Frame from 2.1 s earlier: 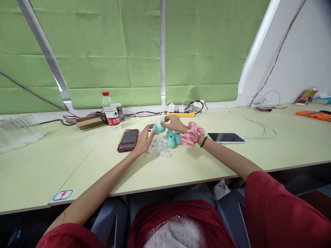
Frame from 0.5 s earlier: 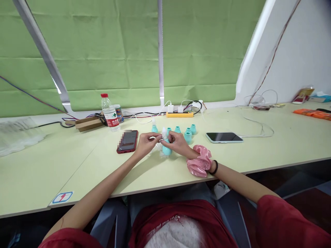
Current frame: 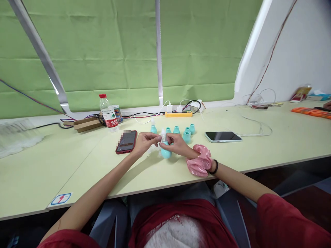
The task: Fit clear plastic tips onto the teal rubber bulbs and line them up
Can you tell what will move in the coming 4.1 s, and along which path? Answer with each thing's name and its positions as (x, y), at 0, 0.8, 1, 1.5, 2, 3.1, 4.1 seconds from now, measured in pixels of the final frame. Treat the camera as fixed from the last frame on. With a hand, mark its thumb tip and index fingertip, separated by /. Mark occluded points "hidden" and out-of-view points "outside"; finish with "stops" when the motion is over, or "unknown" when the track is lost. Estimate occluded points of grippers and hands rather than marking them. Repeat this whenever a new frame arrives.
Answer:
teal rubber bulb: (165, 152) (166, 153) (165, 150) (167, 151) (168, 150) (168, 143) (168, 140)
left hand: (162, 138)/(162, 141) (162, 139)/(163, 139) (162, 138)/(163, 138) (161, 141)/(164, 141) (161, 139)/(162, 140) (158, 138)/(152, 134) (155, 132)/(157, 139)
right hand: (161, 144)/(171, 144) (161, 145)/(172, 144) (162, 142)/(172, 142) (162, 143)/(172, 143) (162, 142)/(172, 142) (164, 136)/(165, 136) (162, 141)/(160, 138)

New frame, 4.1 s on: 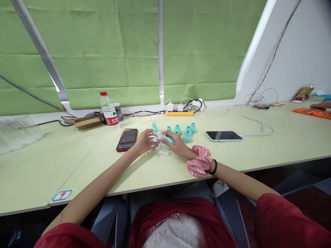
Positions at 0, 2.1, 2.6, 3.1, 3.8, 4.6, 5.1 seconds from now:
teal rubber bulb: (169, 139) hidden hidden (171, 126) stops
teal rubber bulb: (154, 128) (154, 128) (154, 128) (154, 123) (148, 140) (150, 142) (152, 144)
clear plastic tip: (154, 121) (154, 121) (154, 121) (156, 114) (154, 129) (155, 133) (156, 134)
left hand: (156, 130)/(157, 137) (160, 141)/(162, 136) (163, 143)/(162, 135) (156, 133)/(154, 127) (154, 130)/(158, 133) (153, 130)/(155, 136) (155, 131)/(156, 138)

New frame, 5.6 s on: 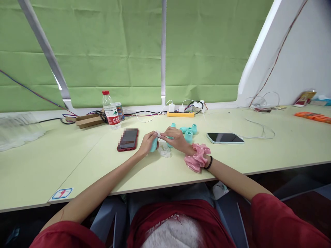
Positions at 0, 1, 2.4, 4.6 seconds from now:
teal rubber bulb: (154, 144) (154, 145) (154, 143) (163, 146)
clear plastic tip: (158, 134) (158, 135) (159, 132) (172, 132)
left hand: (158, 133)/(158, 138) (158, 133)/(158, 139) (158, 130)/(158, 136) (167, 144)/(166, 146)
right hand: (161, 137)/(160, 137) (161, 138)/(160, 138) (163, 134)/(163, 135) (165, 128)/(175, 135)

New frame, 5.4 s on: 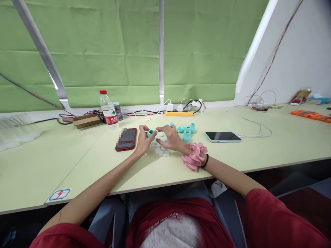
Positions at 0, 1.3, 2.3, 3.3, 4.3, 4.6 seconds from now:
teal rubber bulb: (151, 134) (159, 130) stops
left hand: (155, 132)/(149, 131) (162, 145)/(162, 137) (164, 147)/(165, 139) (145, 136)/(143, 139) (163, 148)/(163, 146) (162, 148)/(163, 144)
right hand: (157, 140)/(156, 131) (161, 137)/(158, 132) (166, 143)/(165, 140) (164, 153)/(161, 151) (167, 155)/(164, 152) (167, 153)/(164, 146)

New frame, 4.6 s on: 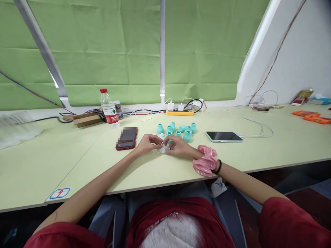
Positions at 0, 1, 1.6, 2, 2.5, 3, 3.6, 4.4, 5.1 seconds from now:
right hand: (167, 152)/(164, 145) (168, 153)/(169, 151) (168, 152)/(165, 147) (167, 152)/(164, 146) (168, 151)/(164, 145) stops

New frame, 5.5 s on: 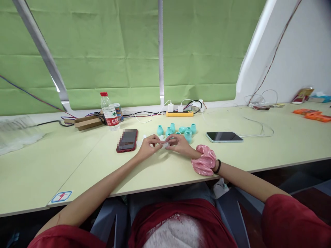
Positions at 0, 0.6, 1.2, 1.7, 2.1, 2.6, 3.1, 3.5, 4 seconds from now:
teal rubber bulb: hidden hidden hidden hidden hidden (169, 135) (155, 141) (156, 143) (158, 145)
clear plastic tip: (164, 144) (162, 146) (162, 146) (162, 146) (164, 142) (175, 127) (168, 139) (167, 143) (168, 144)
left hand: (162, 145)/(166, 143) (165, 148)/(167, 146) (165, 151)/(167, 143) (166, 149)/(167, 144) (166, 139)/(168, 141) (174, 136)/(171, 132) (163, 144)/(162, 138) (164, 149)/(163, 143) (166, 148)/(164, 141)
right hand: (166, 149)/(167, 142) (165, 149)/(162, 142) (166, 146)/(162, 141) (166, 147)/(162, 142) (167, 143)/(164, 137) (176, 130)/(176, 126) (170, 143)/(167, 138) (167, 148)/(166, 145) (168, 146)/(167, 148)

